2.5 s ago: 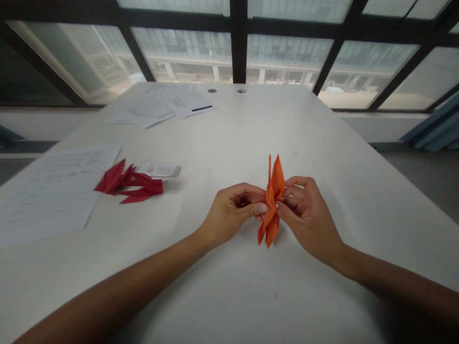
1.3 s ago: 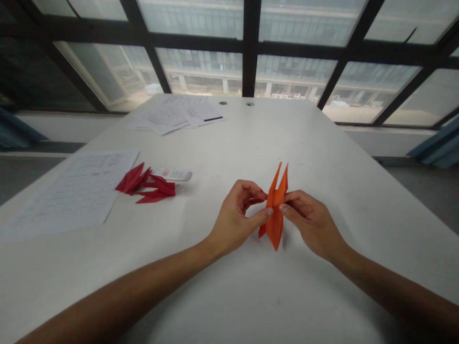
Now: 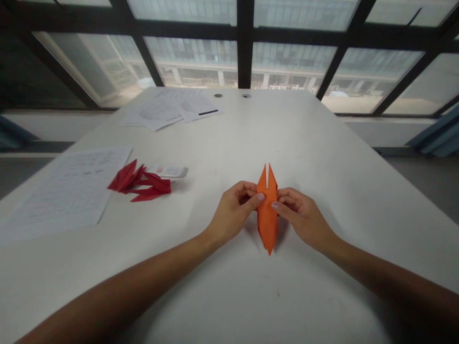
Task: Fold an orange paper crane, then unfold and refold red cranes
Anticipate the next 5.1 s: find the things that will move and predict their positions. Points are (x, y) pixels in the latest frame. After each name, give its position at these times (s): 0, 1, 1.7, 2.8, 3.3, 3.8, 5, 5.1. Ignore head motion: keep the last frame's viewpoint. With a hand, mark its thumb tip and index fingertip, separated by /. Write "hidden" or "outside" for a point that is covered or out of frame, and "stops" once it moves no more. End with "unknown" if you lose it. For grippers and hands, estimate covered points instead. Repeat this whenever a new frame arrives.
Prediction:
orange paper crane: (268, 208) (267, 209) (268, 204) (269, 215) (267, 216) (269, 219) (269, 214) (268, 214)
left hand: (266, 195)/(260, 193) (265, 204)/(259, 186) (261, 211)/(267, 195) (268, 204)/(264, 198) (267, 205)/(264, 188) (269, 205)/(264, 210) (271, 212)/(267, 189) (270, 210)/(267, 187)
right hand: (271, 204)/(270, 199) (273, 204)/(280, 207) (274, 210)/(270, 201) (273, 207)/(278, 213) (272, 208)/(268, 201) (272, 208)/(272, 214) (273, 203)/(270, 209) (270, 210)/(266, 206)

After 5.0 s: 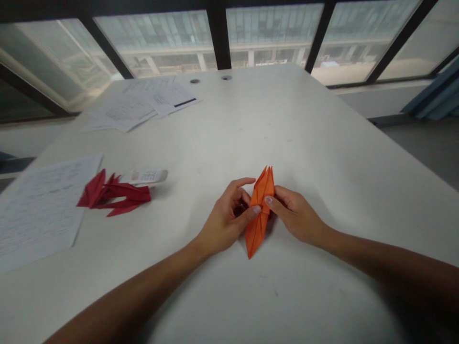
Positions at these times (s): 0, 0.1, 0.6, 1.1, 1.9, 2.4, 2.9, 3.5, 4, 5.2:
orange paper crane: (260, 210) (259, 210) (259, 211) (260, 211) (259, 199) (259, 194) (263, 204) (262, 191) (263, 196) (266, 201)
left hand: (261, 208)/(256, 183) (260, 206)/(255, 181) (262, 208)/(255, 188) (259, 202)/(256, 192) (260, 210)/(259, 191) (258, 204)/(265, 193) (266, 198)/(258, 182) (266, 201)/(257, 185) (262, 203)/(254, 183) (265, 199)/(257, 182)
right hand: (263, 198)/(261, 204) (260, 206)/(257, 202) (258, 211)/(258, 204) (261, 201)/(255, 198) (264, 208)/(261, 195) (270, 202)/(263, 194) (269, 188)/(266, 182) (267, 189)/(269, 190) (267, 188)/(263, 191) (270, 195)/(272, 216)

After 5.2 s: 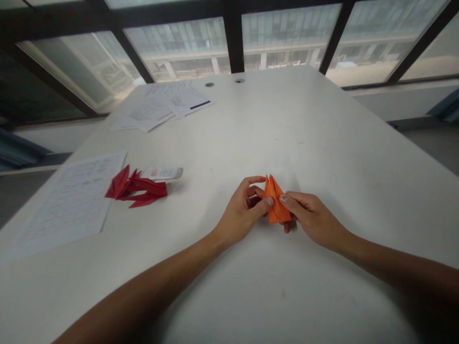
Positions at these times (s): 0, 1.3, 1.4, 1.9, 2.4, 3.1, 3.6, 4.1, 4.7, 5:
orange paper crane: (276, 202) (274, 191) (274, 190) (279, 190) (282, 192) (277, 195) (278, 203) (276, 224) (272, 218) (269, 197)
left hand: (275, 199)/(268, 182) (284, 213)/(267, 207) (282, 212)/(267, 205) (278, 208)/(272, 206) (278, 208)/(274, 206) (273, 202)/(271, 202) (276, 212)/(272, 206) (273, 216)/(273, 217) (269, 217)/(263, 202) (272, 208)/(264, 207)
right hand: (280, 196)/(281, 217) (275, 203)/(280, 203) (275, 204)/(279, 203) (279, 199)/(281, 198) (279, 199)/(282, 198) (278, 203)/(281, 201) (281, 203)/(283, 201) (286, 212)/(283, 213) (285, 214)/(283, 214) (277, 218)/(279, 204)

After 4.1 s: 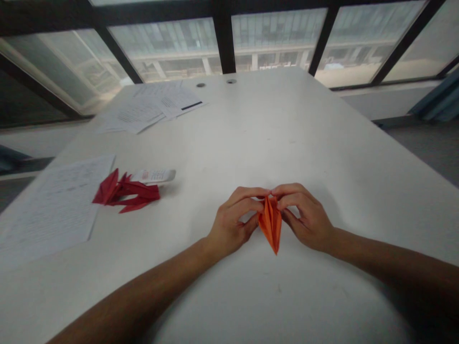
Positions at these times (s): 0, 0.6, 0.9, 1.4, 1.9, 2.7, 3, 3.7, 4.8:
orange paper crane: (270, 222) (267, 216) (263, 196) (267, 188) (268, 189) (266, 191) (266, 190) (266, 190) (257, 193)
left hand: (268, 214)/(268, 215) (264, 215)/(258, 201) (266, 206)/(258, 206) (267, 199)/(261, 193) (266, 200)/(262, 192) (270, 209)/(263, 196) (266, 203)/(267, 193) (266, 203)/(261, 197) (273, 210)/(257, 197)
right hand: (280, 210)/(277, 210) (279, 211)/(277, 211) (271, 216)/(274, 202) (272, 199)/(276, 189) (273, 197)/(278, 191) (270, 207)/(274, 200) (271, 201)/(273, 200) (272, 197)/(275, 198) (269, 208)/(265, 197)

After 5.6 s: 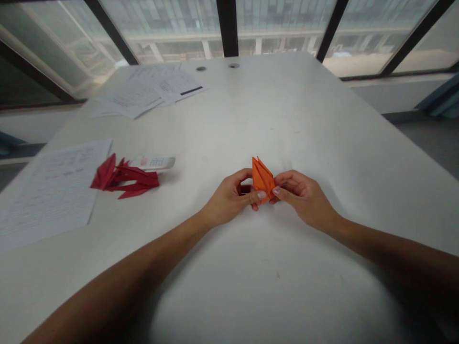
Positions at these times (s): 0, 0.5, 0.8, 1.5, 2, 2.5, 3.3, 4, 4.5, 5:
orange paper crane: (263, 181) (264, 196) (262, 200) (259, 191) (260, 179) (266, 179) (270, 185) (270, 181) (268, 182) (273, 183)
left hand: (270, 195)/(267, 182) (270, 208)/(275, 186) (267, 211)/(280, 189) (267, 204)/(262, 175) (260, 188)/(263, 170) (264, 190)/(257, 179) (270, 193)/(259, 178) (263, 185)/(257, 176) (269, 196)/(264, 192) (267, 194)/(268, 180)
right hand: (273, 190)/(274, 184) (274, 198)/(278, 197) (275, 198)/(276, 197) (273, 194)/(278, 190) (272, 194)/(274, 190) (271, 194)/(268, 187) (271, 192)/(268, 187) (273, 189)/(270, 183) (274, 188)/(272, 176) (269, 195)/(269, 183)

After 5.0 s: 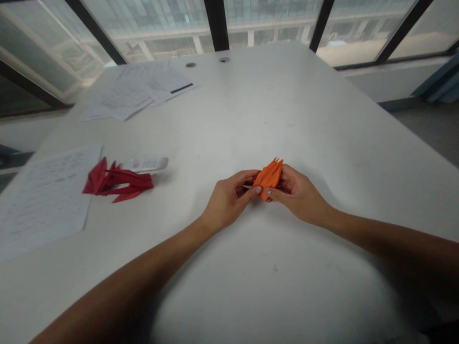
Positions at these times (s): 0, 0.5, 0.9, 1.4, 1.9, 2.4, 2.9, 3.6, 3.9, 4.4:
orange paper crane: (268, 179) (273, 183) (272, 190) (268, 186) (264, 177) (262, 185) (266, 182) (264, 197) (257, 190) (249, 181)
left hand: (262, 190)/(263, 175) (257, 190)/(260, 187) (255, 193)/(261, 190) (256, 192)/(256, 185) (262, 188)/(256, 176) (259, 184)/(257, 172) (258, 187)/(257, 176) (260, 188)/(258, 188) (254, 179)/(248, 182) (240, 166)/(235, 170)
right hand: (264, 190)/(264, 179) (264, 198)/(262, 167) (265, 200)/(262, 181) (265, 196)/(269, 179) (266, 184)/(264, 183) (265, 185)/(264, 189) (266, 188)/(266, 181) (270, 183)/(268, 179) (272, 177)/(273, 178) (273, 177)/(278, 176)

